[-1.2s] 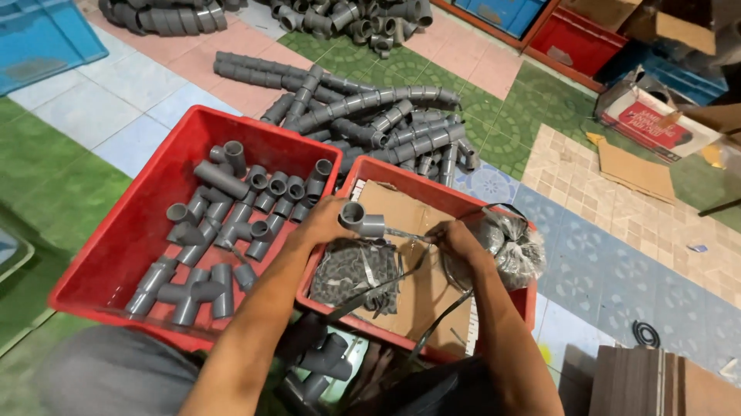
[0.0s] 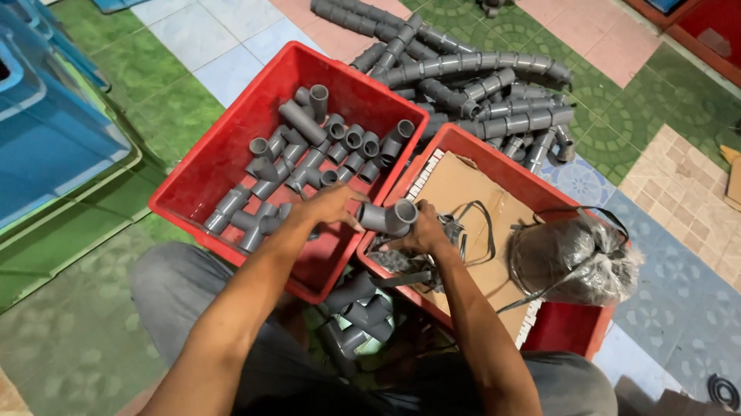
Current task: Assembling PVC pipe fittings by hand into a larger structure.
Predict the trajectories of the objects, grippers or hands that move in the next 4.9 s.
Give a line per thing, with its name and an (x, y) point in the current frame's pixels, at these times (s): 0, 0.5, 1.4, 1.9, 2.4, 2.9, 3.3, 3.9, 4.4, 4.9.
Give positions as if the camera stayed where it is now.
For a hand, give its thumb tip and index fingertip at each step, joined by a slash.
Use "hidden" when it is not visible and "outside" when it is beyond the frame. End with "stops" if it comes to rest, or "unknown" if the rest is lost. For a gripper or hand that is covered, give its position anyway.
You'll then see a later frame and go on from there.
gray PVC tee fitting: (388, 217) (387, 216) (391, 222) (391, 221) (395, 226) (372, 236) (359, 273) (356, 303) stops
long black rubber strap: (446, 237) (448, 244) (447, 249) (440, 249) (356, 205) (361, 183) (366, 184) (382, 215) (375, 190) (364, 194)
left hand: (360, 232)/(368, 203) (362, 238)/(369, 206) (359, 231)/(368, 199) (362, 231)/(370, 201) (353, 211)/(353, 221) (348, 139)/(355, 156) (342, 115)/(350, 131) (388, 155)/(387, 162) (384, 171)/(388, 187) (343, 147)/(349, 159)
right hand: (384, 255)/(403, 215) (406, 216)/(417, 194) (436, 260)/(431, 229) (424, 246)/(428, 234) (388, 253)/(406, 227) (374, 246)/(398, 210) (375, 292)/(375, 247) (397, 187)/(387, 210) (361, 233)/(371, 240) (409, 243)/(410, 245)

